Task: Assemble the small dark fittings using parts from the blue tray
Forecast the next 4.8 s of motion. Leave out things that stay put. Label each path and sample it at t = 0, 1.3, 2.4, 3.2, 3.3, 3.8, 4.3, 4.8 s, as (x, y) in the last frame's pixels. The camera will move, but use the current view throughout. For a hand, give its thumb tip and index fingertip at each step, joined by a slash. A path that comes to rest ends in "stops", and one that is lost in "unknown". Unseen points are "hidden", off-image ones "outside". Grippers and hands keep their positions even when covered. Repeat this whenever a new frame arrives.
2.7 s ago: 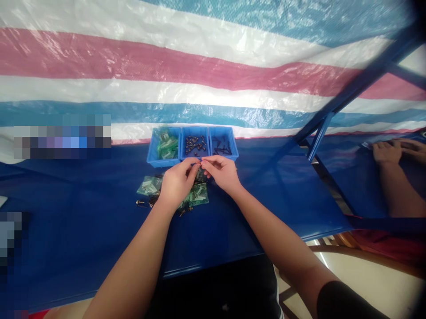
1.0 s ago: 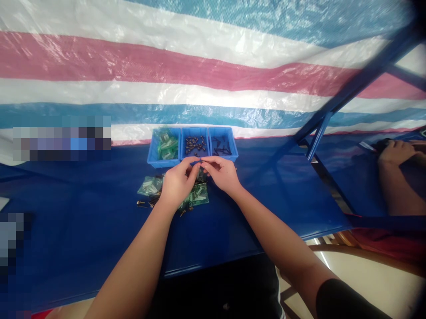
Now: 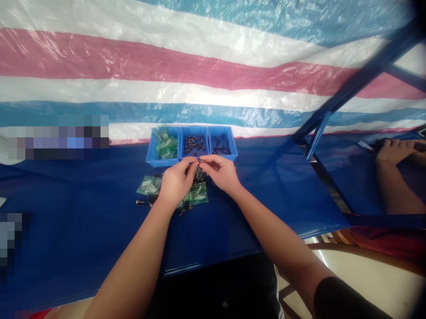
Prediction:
right hand: (201, 166)/(200, 160) (202, 165)/(200, 160) (201, 165)/(199, 161) (199, 167)/(198, 162) (200, 167)/(199, 163) (206, 162)/(202, 152) (203, 182)/(199, 178) (206, 171)/(201, 168)

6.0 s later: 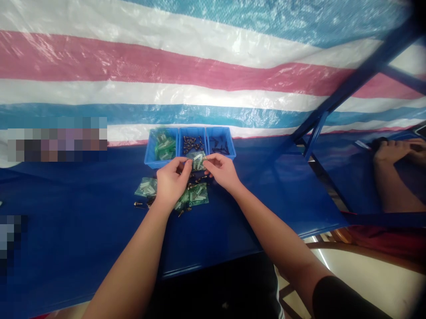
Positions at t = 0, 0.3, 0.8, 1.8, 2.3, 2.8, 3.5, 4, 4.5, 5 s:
left hand: (191, 162)/(190, 163) (192, 163)/(191, 163) (190, 163)/(190, 164) (193, 163)/(193, 163) (193, 163)/(191, 159) (192, 161)/(186, 158) (194, 162)/(190, 159) (192, 161)/(191, 160) (193, 164)/(190, 162) (195, 165)/(190, 154)
right hand: (203, 161)/(205, 162) (205, 158)/(205, 161) (205, 158)/(205, 161) (205, 159)/(208, 160) (206, 160)/(211, 154) (204, 159)/(208, 157) (206, 157)/(209, 156) (206, 160)/(210, 157) (210, 156)/(213, 152) (209, 157)/(213, 153)

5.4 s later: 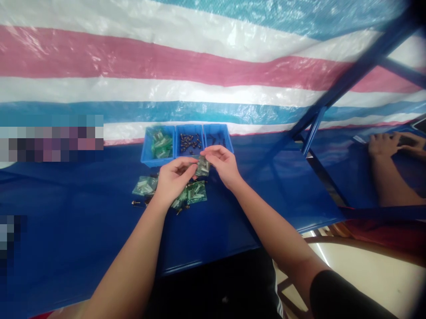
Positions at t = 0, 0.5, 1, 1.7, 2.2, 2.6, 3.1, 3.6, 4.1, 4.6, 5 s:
small green zip bag of parts: (202, 166) (194, 157) (195, 157) (195, 157) (195, 160) (194, 162) (197, 159) (183, 147) (161, 144) stops
left hand: (198, 167)/(197, 162) (193, 163)/(188, 156) (193, 164)/(188, 147) (191, 160)/(188, 158) (185, 160)/(188, 158) (188, 162)/(188, 155) (190, 162)/(190, 156) (178, 154)/(177, 149) (159, 157)/(163, 149) (172, 158)/(169, 147) (179, 160)/(182, 155)
right hand: (205, 156)/(207, 152) (202, 156)/(203, 152) (202, 155)/(204, 154) (204, 154)/(204, 156) (208, 151)/(206, 161) (201, 159)/(200, 153) (203, 159)/(203, 147) (208, 151)/(206, 151) (203, 164)/(201, 164) (204, 176)/(200, 174) (203, 173)/(202, 174)

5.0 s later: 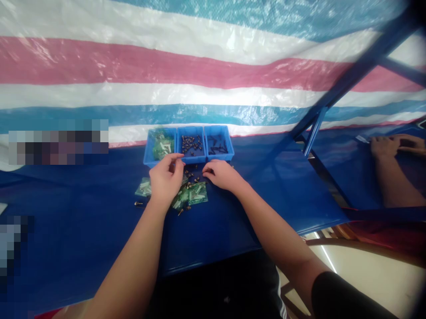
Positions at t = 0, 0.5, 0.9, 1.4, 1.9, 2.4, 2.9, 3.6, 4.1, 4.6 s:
left hand: (180, 161)/(184, 156) (193, 167)/(195, 161) stops
right hand: (205, 173)/(204, 174) (201, 166)/(197, 164) stops

